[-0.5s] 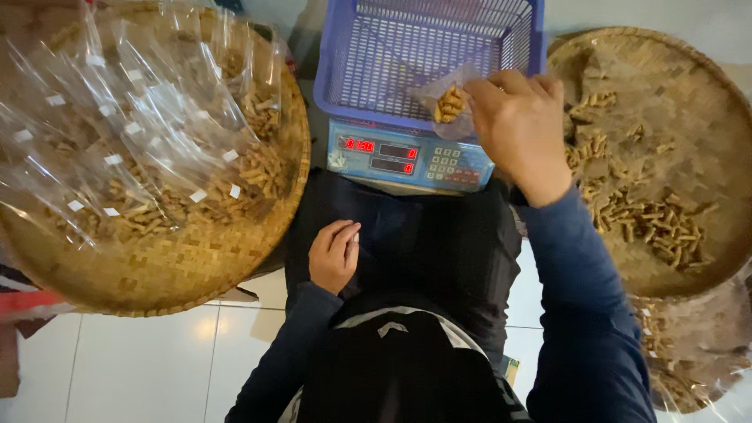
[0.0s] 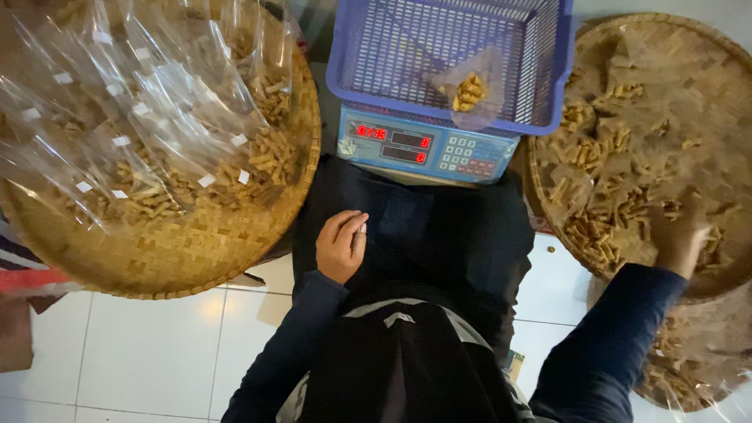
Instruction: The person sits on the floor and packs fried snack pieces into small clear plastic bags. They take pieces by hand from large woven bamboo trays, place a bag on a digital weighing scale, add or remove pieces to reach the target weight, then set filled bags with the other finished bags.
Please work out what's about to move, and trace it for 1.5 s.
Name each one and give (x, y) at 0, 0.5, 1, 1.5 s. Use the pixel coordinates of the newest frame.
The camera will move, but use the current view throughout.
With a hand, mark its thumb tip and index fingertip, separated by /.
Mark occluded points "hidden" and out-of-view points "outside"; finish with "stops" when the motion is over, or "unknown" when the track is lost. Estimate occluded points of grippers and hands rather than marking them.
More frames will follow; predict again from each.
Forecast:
small clear plastic bag of fried snacks: (470, 90) (470, 90) (454, 94) (465, 93)
left hand: (361, 225)/(363, 215) (384, 171)/(394, 156) (419, 100)/(431, 79) (428, 107)/(461, 108)
right hand: (663, 207)/(682, 196) (595, 200)/(613, 207) (684, 100)/(673, 88) (650, 67)/(655, 76)

